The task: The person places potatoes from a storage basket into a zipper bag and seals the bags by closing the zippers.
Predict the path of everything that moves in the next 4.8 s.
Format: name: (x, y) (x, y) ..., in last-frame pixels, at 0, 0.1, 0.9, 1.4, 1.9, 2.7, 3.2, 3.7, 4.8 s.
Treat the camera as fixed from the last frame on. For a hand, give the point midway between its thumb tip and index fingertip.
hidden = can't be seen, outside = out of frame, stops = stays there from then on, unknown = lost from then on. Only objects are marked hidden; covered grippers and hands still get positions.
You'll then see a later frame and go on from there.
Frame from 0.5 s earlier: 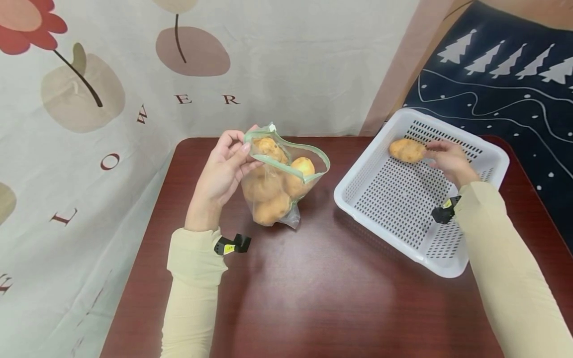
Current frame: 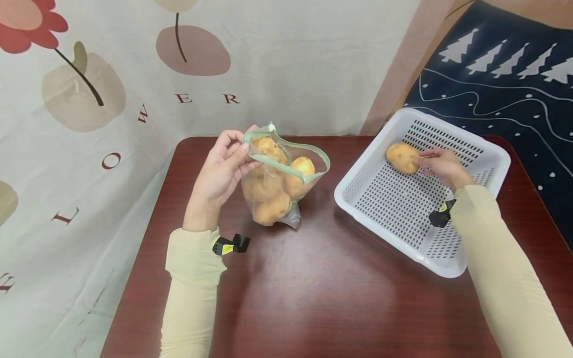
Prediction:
yellow oval potato: (403, 158) (403, 158) (406, 156) (398, 135) (344, 138) (312, 146) (315, 143) (312, 142) (313, 151)
left hand: (237, 144) (237, 144) (236, 144) (238, 145) (242, 145) (250, 144) (254, 139) (254, 138) (247, 138)
right hand: (407, 158) (406, 159) (410, 155) (404, 133) (354, 133) (321, 140) (323, 136) (320, 135) (323, 143)

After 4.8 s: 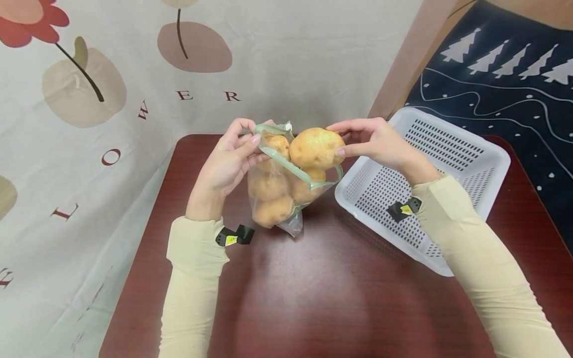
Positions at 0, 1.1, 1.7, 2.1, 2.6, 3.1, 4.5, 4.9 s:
clear zipper bag with green trim: (286, 181) (276, 173) (275, 170) (276, 169) (283, 173) (286, 177) (277, 181) (278, 180)
yellow oval potato: (316, 149) (308, 167) (304, 163) (304, 164) (309, 160) (307, 162) (303, 182) (301, 179)
left hand: (249, 135) (255, 131) (258, 131) (257, 133) (249, 135) (246, 144) (237, 158) (238, 158)
right hand: (325, 142) (310, 162) (306, 158) (306, 157) (313, 153) (313, 154) (281, 177) (302, 144)

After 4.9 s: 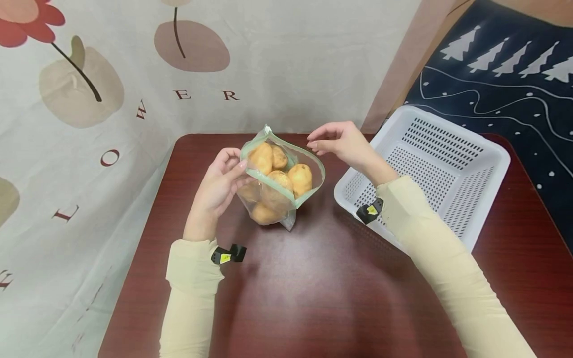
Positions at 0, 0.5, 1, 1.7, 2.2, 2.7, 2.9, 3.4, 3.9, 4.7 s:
clear zipper bag with green trim: (277, 180) (278, 180) (281, 181) (284, 180) (286, 180) (287, 182) (287, 178) (287, 171) (290, 171) (293, 171)
yellow oval potato: (300, 179) (301, 180) (303, 182) (299, 193) (298, 196) (299, 200) (295, 196) (284, 186) stops
left hand: (236, 159) (240, 161) (243, 161) (240, 143) (250, 143) (250, 149) (246, 153) (240, 176) (241, 175) (246, 172)
right hand: (300, 144) (296, 147) (294, 152) (307, 157) (312, 142) (307, 139) (307, 138) (316, 137) (319, 138) (324, 140)

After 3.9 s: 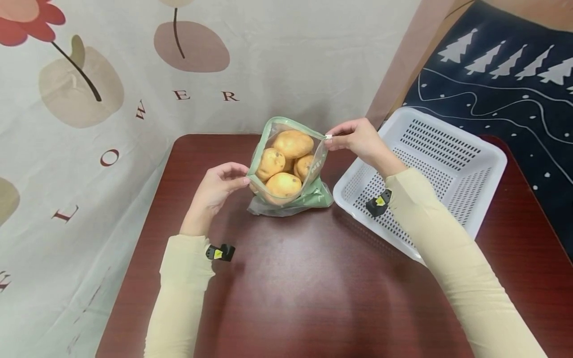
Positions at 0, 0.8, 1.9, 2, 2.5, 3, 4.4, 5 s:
yellow oval potato: (284, 187) (287, 187) (276, 175) (275, 176) (271, 180) (276, 179) hidden hidden
left hand: (241, 176) (245, 172) (214, 155) (213, 155) (212, 161) (222, 136) (323, 138) (316, 143)
right hand: (318, 139) (323, 141) (341, 136) (340, 137) (333, 141) (330, 142) (325, 144) (324, 147)

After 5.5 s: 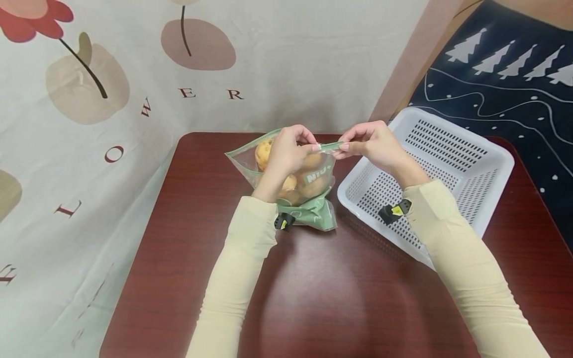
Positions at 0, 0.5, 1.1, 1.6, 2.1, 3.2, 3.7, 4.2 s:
yellow oval potato: (283, 184) (284, 184) (286, 182) (290, 178) (291, 179) (286, 171) stops
left hand: (308, 145) (295, 148) (265, 152) (234, 154) (221, 155) (225, 150) (222, 148) (213, 146)
right hand: (332, 146) (338, 146) (346, 144) (356, 141) (357, 143) (340, 144) (356, 134) (399, 135)

